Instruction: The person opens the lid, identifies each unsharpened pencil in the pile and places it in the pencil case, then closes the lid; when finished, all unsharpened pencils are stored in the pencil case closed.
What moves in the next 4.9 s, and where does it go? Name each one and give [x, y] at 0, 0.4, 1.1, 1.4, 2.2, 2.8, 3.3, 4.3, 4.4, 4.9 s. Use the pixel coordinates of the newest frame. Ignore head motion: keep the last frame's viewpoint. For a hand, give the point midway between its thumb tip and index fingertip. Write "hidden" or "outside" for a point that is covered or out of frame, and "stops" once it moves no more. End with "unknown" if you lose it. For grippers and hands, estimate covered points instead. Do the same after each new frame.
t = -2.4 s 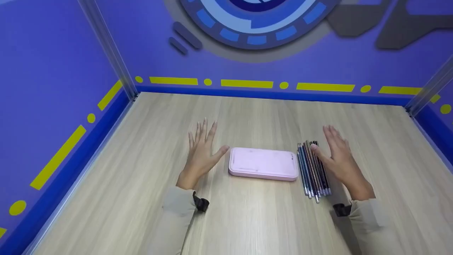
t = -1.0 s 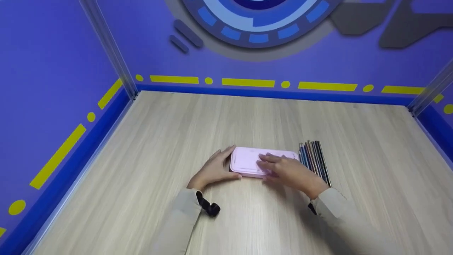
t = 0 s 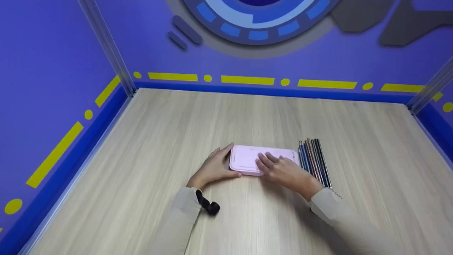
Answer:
pink pencil case: [264, 161] [264, 161] [265, 160] [265, 160] [264, 160] [265, 160] [266, 157] [265, 152] stops
right hand: [264, 169] [263, 168] [261, 169] [268, 166] [278, 163] [290, 150] [293, 138] [310, 121] [309, 120] [303, 121]

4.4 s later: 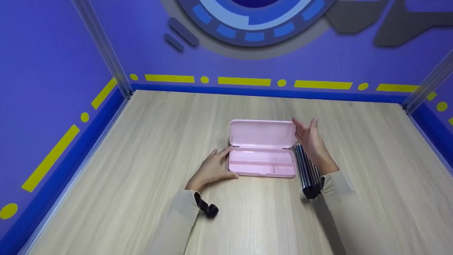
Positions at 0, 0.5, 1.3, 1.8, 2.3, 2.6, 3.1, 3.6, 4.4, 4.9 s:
black pencil: [321, 165] [321, 165] [321, 165] [321, 165] [321, 165] [321, 165] [323, 165] [326, 166] [321, 157] [304, 150]
right hand: [305, 121] [300, 122] [298, 124] [298, 128] [319, 147] [322, 159] [323, 161] [323, 162] [319, 154] [302, 148]

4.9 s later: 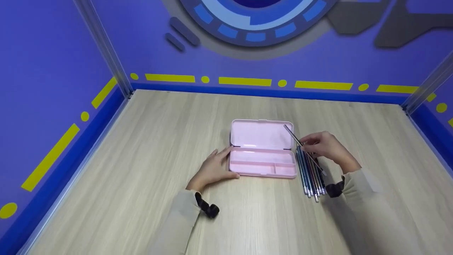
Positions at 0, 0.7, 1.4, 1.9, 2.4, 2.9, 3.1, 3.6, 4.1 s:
black pencil: [305, 150] [276, 149] [263, 156] [263, 157] stops
right hand: [303, 148] [276, 151] [263, 158] [261, 160] [261, 159] [271, 153] [283, 149] [310, 150] [319, 158]

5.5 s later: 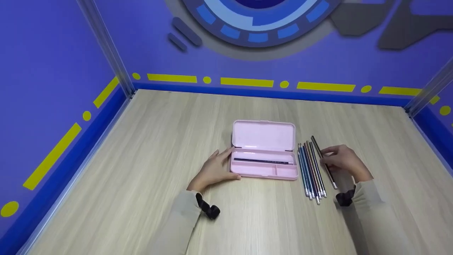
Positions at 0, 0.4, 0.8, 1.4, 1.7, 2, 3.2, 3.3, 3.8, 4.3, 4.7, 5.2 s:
black pencil: [324, 162] [324, 158] [319, 150] [304, 143] [296, 143] [288, 142] [264, 152] [263, 153] [263, 158] stops
right hand: [322, 159] [322, 157] [318, 150] [305, 145] [297, 145] [289, 145] [265, 155] [264, 156] [263, 158] [267, 156] [284, 151] [305, 151]

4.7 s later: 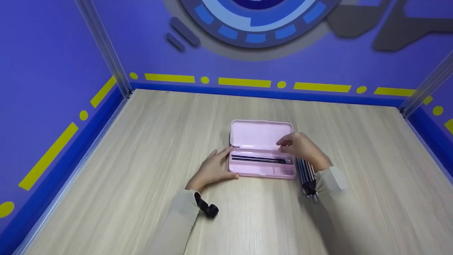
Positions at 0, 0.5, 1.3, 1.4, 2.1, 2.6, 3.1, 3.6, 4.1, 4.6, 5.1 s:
dark navy pencil: [315, 168] [315, 168] [315, 168] [316, 168] [320, 165] [320, 163] [316, 155] [305, 144] [284, 144] [268, 148] [262, 151]
right hand: [282, 150] [302, 150] [315, 164] [315, 165] [318, 164] [317, 161] [314, 155] [305, 146] [285, 146] [270, 150] [264, 154]

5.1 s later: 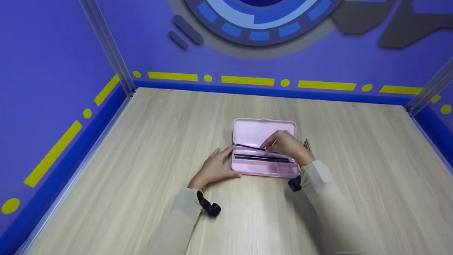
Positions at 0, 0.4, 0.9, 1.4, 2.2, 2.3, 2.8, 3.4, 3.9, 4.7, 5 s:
right hand: [267, 152] [264, 154] [264, 155] [265, 155] [292, 150] [296, 150] [309, 153] [313, 160] [315, 162] [320, 163] [321, 162]

